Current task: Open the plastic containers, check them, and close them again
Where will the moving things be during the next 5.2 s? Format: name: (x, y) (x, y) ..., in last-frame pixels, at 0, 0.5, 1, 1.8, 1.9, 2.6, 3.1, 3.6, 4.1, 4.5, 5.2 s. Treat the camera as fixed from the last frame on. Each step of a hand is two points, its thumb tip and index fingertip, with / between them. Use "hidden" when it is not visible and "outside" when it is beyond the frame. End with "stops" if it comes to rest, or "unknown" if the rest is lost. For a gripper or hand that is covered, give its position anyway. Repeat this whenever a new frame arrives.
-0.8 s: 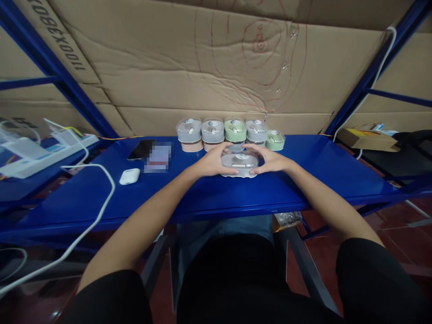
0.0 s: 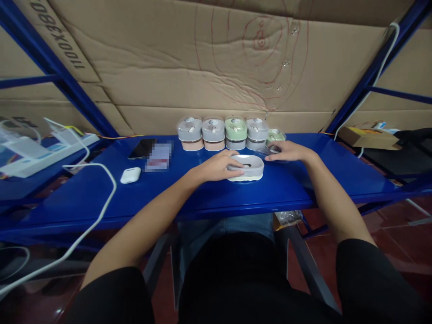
grey plastic container: (246, 167) (217, 153) (211, 158) (248, 168) (248, 168) (248, 168) (265, 169) hidden hidden hidden (294, 138)
clear plastic lid: (275, 151) (269, 158) (271, 160) (272, 157) (272, 157) (248, 161) (266, 163) hidden hidden hidden (294, 134)
green plastic container: (275, 139) (275, 139) (275, 139) (275, 139) (275, 139) (275, 139) (275, 139) (275, 139) (275, 139) (279, 152) (243, 168)
clear plastic lid: (275, 134) (275, 134) (275, 134) (275, 134) (275, 134) (275, 134) (275, 134) (275, 134) (275, 134) (279, 145) (258, 144)
left hand: (243, 174)/(245, 169) (217, 161)/(210, 158) (210, 170)/(206, 159) (243, 182)/(244, 163) (243, 182)/(245, 163) (248, 183)/(238, 141) (244, 181)/(239, 147) (244, 180)/(241, 150) (244, 180)/(240, 151) (243, 180)/(240, 152) (243, 183)/(248, 154)
right hand: (264, 160)/(266, 152) (269, 171)/(264, 155) (266, 162)/(264, 150) (269, 169)/(264, 153) (269, 169)/(263, 153) (247, 175)/(235, 154) (265, 175)/(256, 154) unknown

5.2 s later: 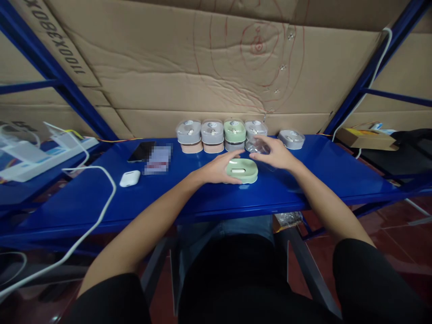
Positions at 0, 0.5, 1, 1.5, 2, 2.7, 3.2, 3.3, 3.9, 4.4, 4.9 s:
green plastic container: (242, 170) (239, 160) (215, 159) (247, 169) (249, 172) (243, 169) (280, 154) (278, 150) (276, 146) (275, 141) (275, 141)
clear plastic lid: (257, 146) (264, 157) (270, 159) (270, 156) (256, 152) (243, 164) (280, 149) (278, 144) hidden hidden (275, 136)
grey plastic container: (256, 131) (256, 131) (256, 131) (256, 131) (256, 131) (256, 131) (256, 131) (256, 131) (256, 131) (261, 124) (235, 167)
clear plastic lid: (256, 126) (256, 126) (256, 126) (256, 126) (256, 126) (256, 126) (256, 126) (256, 126) (256, 126) (262, 118) (235, 161)
left hand: (243, 185)/(247, 156) (238, 167)/(231, 168) (217, 169)/(209, 160) (245, 184)/(242, 170) (246, 188)/(242, 147) (241, 187)/(237, 150) (243, 183)/(240, 150) (243, 183)/(239, 150) (244, 182)/(241, 152) (243, 179)/(238, 150) (233, 175)/(234, 151)
right hand: (247, 158)/(249, 140) (256, 168)/(259, 151) (262, 169)/(263, 154) (263, 167)/(264, 154) (251, 169)/(245, 145) (240, 178)/(234, 156) (278, 157)/(280, 147) (277, 152)/(277, 143) (256, 132)/(263, 118) (256, 131)/(265, 115) (243, 180)/(228, 156)

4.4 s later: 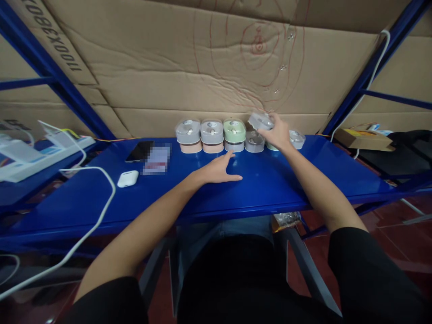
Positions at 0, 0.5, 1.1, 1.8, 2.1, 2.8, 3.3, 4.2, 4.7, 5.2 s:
grey plastic container: (261, 124) (235, 168) (240, 166) (221, 157) (236, 159) (242, 171) (240, 170) (293, 126) (291, 132) (292, 132)
clear plastic lid: (262, 119) (235, 161) (273, 150) (264, 158) (265, 157) (244, 160) (240, 163) (293, 120) (291, 125) (292, 126)
left hand: (242, 179)/(238, 150) (232, 176)/(234, 152) (236, 176)/(239, 168) (220, 167)/(210, 162) (234, 171)/(227, 163) (234, 187)/(234, 148) (232, 181)/(235, 156) (234, 175)/(232, 154) (233, 175)/(233, 157) (233, 175)/(233, 158)
right hand: (256, 131)/(264, 116) (243, 180)/(228, 156) (261, 154)/(262, 152) (265, 172)/(258, 153) (264, 170)/(259, 153) (244, 172)/(238, 148) (238, 177)/(233, 154) (285, 128)/(300, 118) (283, 129)/(302, 124) (287, 131)/(303, 123)

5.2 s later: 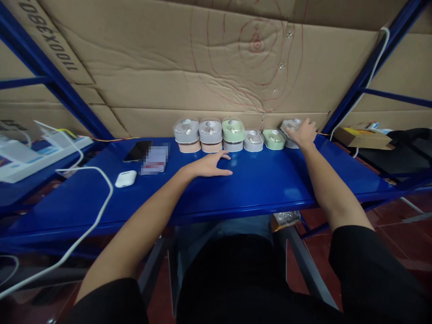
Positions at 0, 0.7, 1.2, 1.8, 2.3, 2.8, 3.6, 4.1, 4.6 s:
green plastic container: (233, 133) (230, 134) (240, 150) (243, 169) (241, 164) (220, 158) (244, 171) (236, 171) (240, 170)
clear plastic lid: (233, 125) (229, 126) (240, 142) (244, 158) (274, 150) (266, 158) (266, 151) (237, 164) (240, 163)
left hand: (232, 174)/(232, 158) (232, 174)/(233, 157) (227, 154)/(225, 137) (240, 183)/(242, 145) (236, 167)/(233, 167) (220, 167)/(209, 163) (241, 188)/(244, 156) (231, 186)/(234, 151) (231, 180)/(234, 155)
right hand: (286, 130)/(302, 122) (233, 149)/(229, 127) (247, 156)/(243, 138) (243, 173)/(235, 151) (261, 155)/(262, 152) (265, 171)/(259, 152) (260, 163)/(259, 146) (233, 180)/(228, 155) (244, 184)/(232, 154)

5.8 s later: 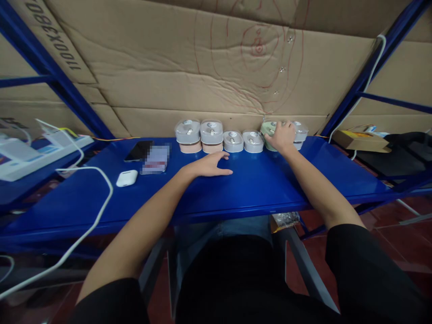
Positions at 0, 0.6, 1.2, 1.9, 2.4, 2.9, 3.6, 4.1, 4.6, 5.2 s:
grey plastic container: (233, 144) (233, 144) (233, 144) (243, 169) (240, 168) (235, 156) (243, 166) (248, 168) (244, 170) (249, 171)
clear plastic lid: (233, 137) (233, 137) (233, 137) (240, 159) (251, 149) (264, 155) (268, 159) (261, 145) (255, 149) (248, 160)
left hand: (232, 173)/(231, 157) (232, 173)/(230, 160) (232, 173)/(231, 161) (227, 164)/(230, 144) (235, 179)/(238, 150) (230, 158)/(227, 163) (239, 178)/(234, 169) (240, 181)/(244, 156) (237, 184)/(240, 154) (243, 186)/(239, 151)
right hand: (264, 132)/(277, 127) (246, 150)/(249, 132) (236, 156)/(237, 136) (234, 166)/(234, 151) (249, 161)/(243, 144) (262, 163)/(259, 149) (263, 168)/(259, 153) (255, 161)/(253, 140) (252, 165)/(248, 143) (248, 172)/(241, 152)

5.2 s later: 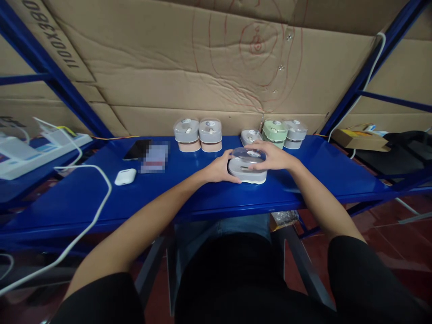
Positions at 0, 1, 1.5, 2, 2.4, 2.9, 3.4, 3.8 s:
grey plastic container: (247, 170) (245, 135) (249, 134) (254, 133) stops
clear plastic lid: (246, 159) (245, 129) (250, 126) (254, 125) stops
grey plastic container: (210, 134) (210, 134) (210, 134) (208, 134) (228, 140) (238, 167) (240, 167) (240, 155)
clear plastic lid: (210, 125) (210, 125) (210, 125) (208, 126) (228, 133) (238, 160) (265, 148) (266, 150)
left hand: (242, 185)/(238, 150) (228, 155)/(219, 131) (229, 154)/(225, 138) (199, 137)/(195, 127) (210, 134)/(200, 124) (234, 176)/(234, 149) (233, 180)/(240, 153) (232, 163)/(231, 161)
right hand: (247, 171)/(240, 151) (242, 145)/(250, 126) (239, 129)/(257, 121) (214, 148)/(206, 124) (236, 149)/(229, 130) (247, 179)/(239, 153) (254, 154)/(251, 146) (259, 154)/(258, 149)

